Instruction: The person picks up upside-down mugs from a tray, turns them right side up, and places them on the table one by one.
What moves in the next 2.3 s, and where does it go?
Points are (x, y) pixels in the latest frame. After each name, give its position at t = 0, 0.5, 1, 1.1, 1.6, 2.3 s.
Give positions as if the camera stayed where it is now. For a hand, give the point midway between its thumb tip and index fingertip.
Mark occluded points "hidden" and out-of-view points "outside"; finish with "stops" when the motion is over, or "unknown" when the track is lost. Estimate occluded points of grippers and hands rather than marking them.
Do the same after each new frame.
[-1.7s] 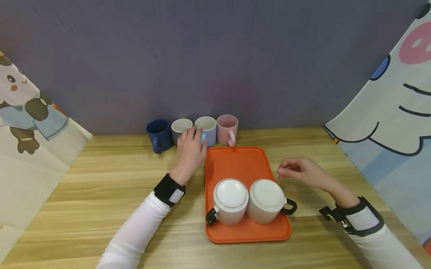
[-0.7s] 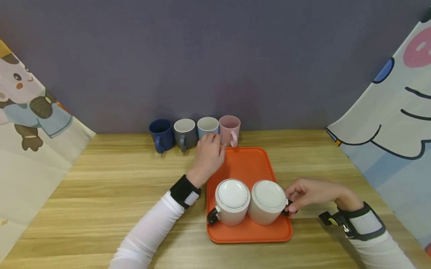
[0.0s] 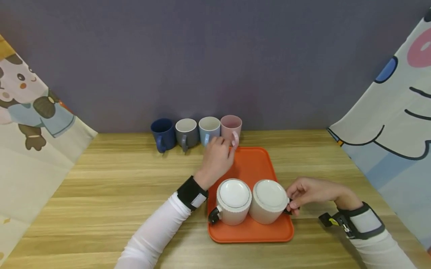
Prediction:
cream ribbed mug with black handle: (269, 202) (268, 201) (269, 200) (270, 199) (270, 182) (262, 151)
right hand: (294, 209) (295, 208) (297, 204) (298, 203) (298, 187) (287, 158)

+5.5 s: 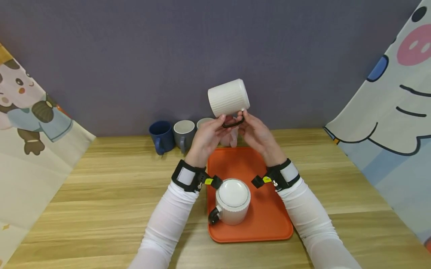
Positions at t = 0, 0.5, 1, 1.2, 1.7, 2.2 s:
left hand: (230, 115) (227, 113) stops

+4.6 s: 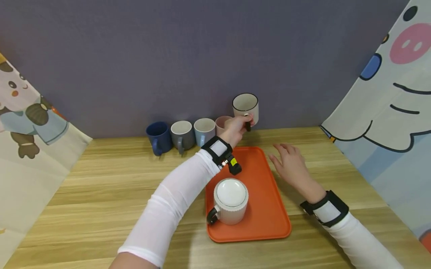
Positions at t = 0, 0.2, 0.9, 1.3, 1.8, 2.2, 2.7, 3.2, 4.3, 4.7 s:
cream ribbed mug with black handle: (246, 109) (248, 112) (248, 118) (248, 123) (248, 126) (247, 128) stops
left hand: (256, 114) (258, 116) (258, 124) (253, 128) (254, 129) (258, 131) (258, 133) (259, 133) (230, 121) (215, 127)
right hand: (275, 151) (277, 153) (282, 158) (288, 159) (291, 159) (293, 159) (298, 160) (298, 160) (288, 155) (283, 153)

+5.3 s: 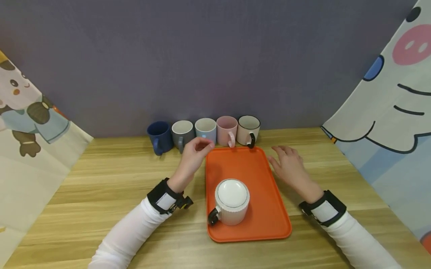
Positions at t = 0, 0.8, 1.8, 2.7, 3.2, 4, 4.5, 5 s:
white ribbed mug with black handle: (232, 202) (232, 202) (232, 202) (234, 201) (235, 200) (236, 198) (234, 189) (232, 169)
left hand: (214, 144) (218, 173) (215, 219) (220, 217) (221, 218) (219, 211) (221, 199) (222, 180)
right hand: (274, 153) (263, 152) (254, 152) (251, 149) (245, 148) (241, 148) (245, 143) (249, 141)

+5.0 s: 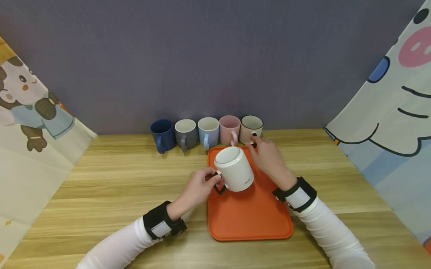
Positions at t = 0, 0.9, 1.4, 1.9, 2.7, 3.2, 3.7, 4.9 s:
white ribbed mug with black handle: (234, 169) (225, 137) (226, 126) (228, 122) (229, 120) (225, 119) (226, 119) (236, 115)
left hand: (224, 179) (221, 150) (224, 140) (227, 136) (230, 135) (230, 137) (230, 136) (236, 139)
right hand: (251, 141) (251, 141) (242, 147) (237, 149) (236, 140) (237, 134) (239, 132) (250, 129)

